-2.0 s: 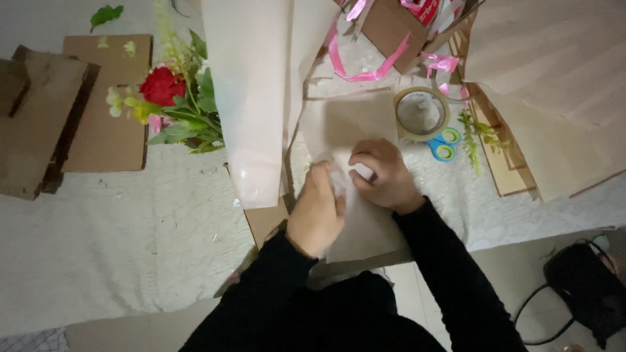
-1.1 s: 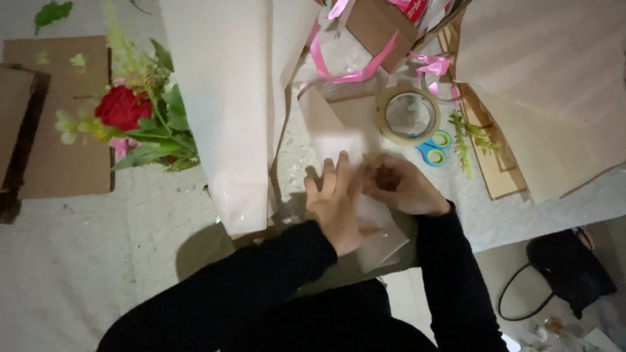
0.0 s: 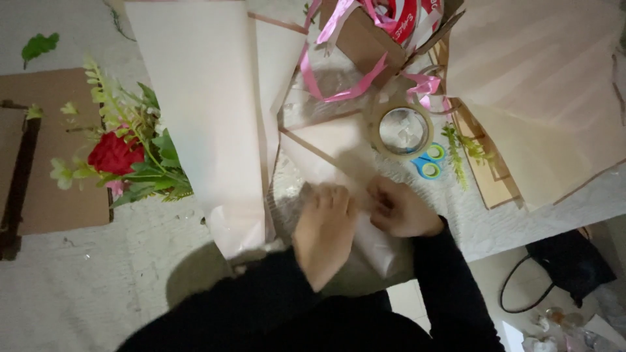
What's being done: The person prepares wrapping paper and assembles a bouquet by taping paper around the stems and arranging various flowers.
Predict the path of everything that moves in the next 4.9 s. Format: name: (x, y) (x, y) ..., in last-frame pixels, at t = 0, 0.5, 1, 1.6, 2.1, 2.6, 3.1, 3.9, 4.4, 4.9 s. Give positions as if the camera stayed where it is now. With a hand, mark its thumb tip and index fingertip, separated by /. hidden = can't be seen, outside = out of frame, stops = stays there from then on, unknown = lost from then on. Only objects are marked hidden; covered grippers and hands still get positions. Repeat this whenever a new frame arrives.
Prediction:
small pale pink wrapping paper sheet: (347, 188) (349, 195) (309, 157) stops
roll of clear tape: (402, 130) (400, 128) (369, 170) (290, 212) (276, 195) (267, 184) (280, 192) (272, 207) (268, 196) (270, 202)
left hand: (360, 218)/(353, 200) (350, 248)/(353, 217) (339, 217)/(310, 144) (297, 236)/(300, 219) (264, 227)/(272, 206) (299, 217)/(275, 208) (243, 222)/(248, 204) (267, 231)/(248, 236) (283, 231)/(281, 209) (291, 236)/(275, 222)
right hand: (367, 215)/(374, 204) (388, 160)/(389, 144) (399, 207)/(393, 186) (340, 225)/(334, 219) (337, 191)/(324, 198) (308, 197)/(300, 202) (327, 202)/(321, 200) (333, 203)/(313, 210) (319, 193)/(307, 209) (323, 210)/(305, 211)

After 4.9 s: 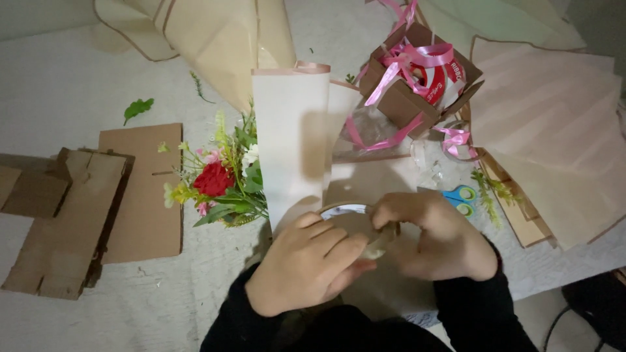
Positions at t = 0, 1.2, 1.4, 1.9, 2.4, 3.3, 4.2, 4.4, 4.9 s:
left hand: (373, 260)/(357, 248) (357, 251)/(365, 240) (358, 254)/(370, 233) (364, 256)/(372, 244) (371, 259)/(382, 246) (367, 248)/(373, 233) (367, 250)/(375, 235) (364, 248)/(370, 231) (364, 247)/(369, 228)
right hand: (394, 239)/(383, 239) (402, 242)/(382, 249) (400, 239)/(382, 245) (396, 235)/(378, 235) (394, 233)/(396, 253) (409, 237)/(390, 247) (396, 236)/(381, 249) (407, 243)/(384, 249) (400, 237)/(385, 249)

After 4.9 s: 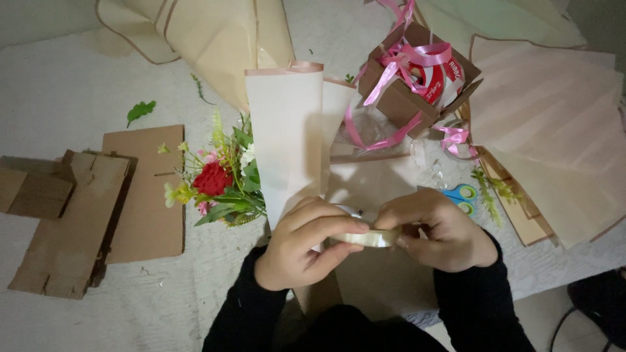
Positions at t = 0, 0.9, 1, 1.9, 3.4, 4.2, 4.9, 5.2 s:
roll of clear tape: (357, 229) (358, 228) (359, 228) (361, 216) (355, 241) stops
left hand: (359, 245)/(364, 226) (356, 243)/(361, 225) (357, 243)/(361, 225) (367, 244)/(347, 202) (366, 288)/(376, 200) (362, 286)/(369, 200) (364, 292)/(369, 207) (364, 292)/(371, 209)
right hand: (395, 235)/(381, 247) (389, 230)/(376, 243) (394, 232)/(373, 242) (381, 233)/(372, 241) (384, 252)/(377, 251) (378, 240)/(372, 247) (378, 239)/(369, 250) (380, 248)/(371, 250)

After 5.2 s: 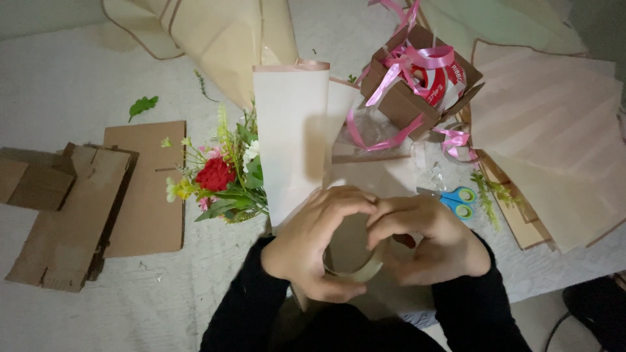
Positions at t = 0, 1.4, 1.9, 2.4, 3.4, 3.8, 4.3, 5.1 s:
roll of clear tape: (354, 244) (346, 213) (346, 216) (346, 214) (349, 239) (348, 251) (353, 251) (352, 254)
left hand: (365, 292)/(373, 210) (374, 224)/(364, 222) (379, 239)/(362, 227) (381, 237)/(356, 228) (371, 277)/(358, 214) (362, 297)/(359, 205) (360, 299)/(367, 207) (361, 299)/(370, 211)
right hand: (382, 249)/(373, 251) (381, 241)/(376, 248) (383, 240)/(378, 250) (383, 243)/(384, 245) (376, 257)/(372, 212) (386, 263)/(370, 245) (385, 256)/(374, 261) (383, 254)/(372, 262)

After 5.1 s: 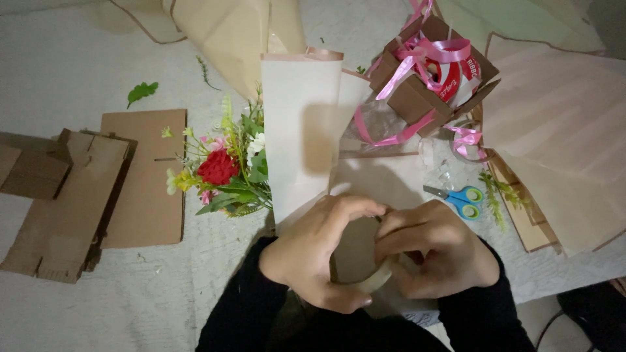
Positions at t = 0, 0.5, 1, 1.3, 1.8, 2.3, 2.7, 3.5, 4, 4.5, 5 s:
roll of clear tape: (360, 253) (360, 254) (359, 247) (344, 223) (358, 233) (389, 348) (390, 350) (394, 319) (379, 310) (378, 327) (374, 343)
blue-handled scissors: (458, 198) (458, 198) (458, 198) (458, 198) (458, 198) (458, 198) (458, 198) (486, 216) (518, 218) (519, 304) (502, 306)
left hand: (369, 300)/(379, 209) (369, 302)/(378, 210) (372, 290)/(366, 206) (371, 249)/(353, 213) (389, 243)/(378, 231) outside/(462, 306) outside/(464, 301) outside/(457, 264) outside/(435, 262) outside/(446, 279) outside/(449, 296)
right hand: (392, 254)/(381, 262) (389, 252)/(380, 264) (385, 259)/(375, 222) (388, 238)/(387, 229) (416, 222)/(414, 220) (470, 283)/(482, 286) (472, 263)/(467, 266) (499, 229)/(492, 222) (510, 249)/(531, 210) (545, 346)/(489, 287) (534, 343)/(481, 296)

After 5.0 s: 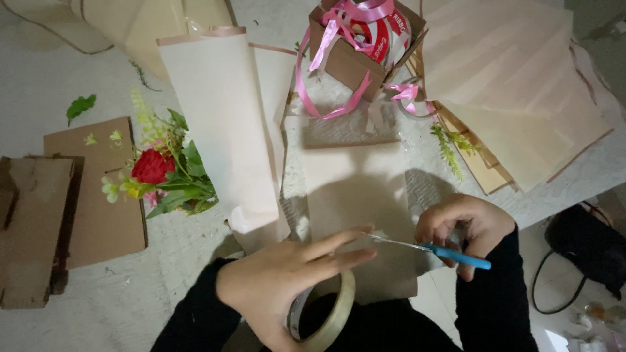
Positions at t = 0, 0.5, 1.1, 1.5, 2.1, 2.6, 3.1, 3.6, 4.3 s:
small pale pink wrapping paper sheet: (359, 215) (359, 215) (359, 215) (359, 215) (359, 215) (359, 215) (343, 201) (361, 201) (379, 193)
roll of clear tape: (322, 308) (315, 303) (314, 306) (275, 273) (217, 240) stops
blue-handled scissors: (435, 250) (456, 246) (413, 265) (432, 180) (415, 144) (415, 151) stops
left hand: outside/(378, 250) outside/(355, 240) outside/(341, 237) (292, 351)/(261, 217) (238, 269)/(187, 221) (334, 264)/(340, 239) (336, 265)/(333, 227) (352, 255)/(337, 208) (395, 267)/(397, 227)
right hand: (472, 280)/(424, 246) (475, 286)/(452, 245) (418, 294)/(404, 262) (437, 203)/(438, 196) (412, 173)/(411, 159) (343, 190)/(338, 162) (314, 241)/(308, 235) (361, 228)/(364, 226) (383, 202)/(381, 198)

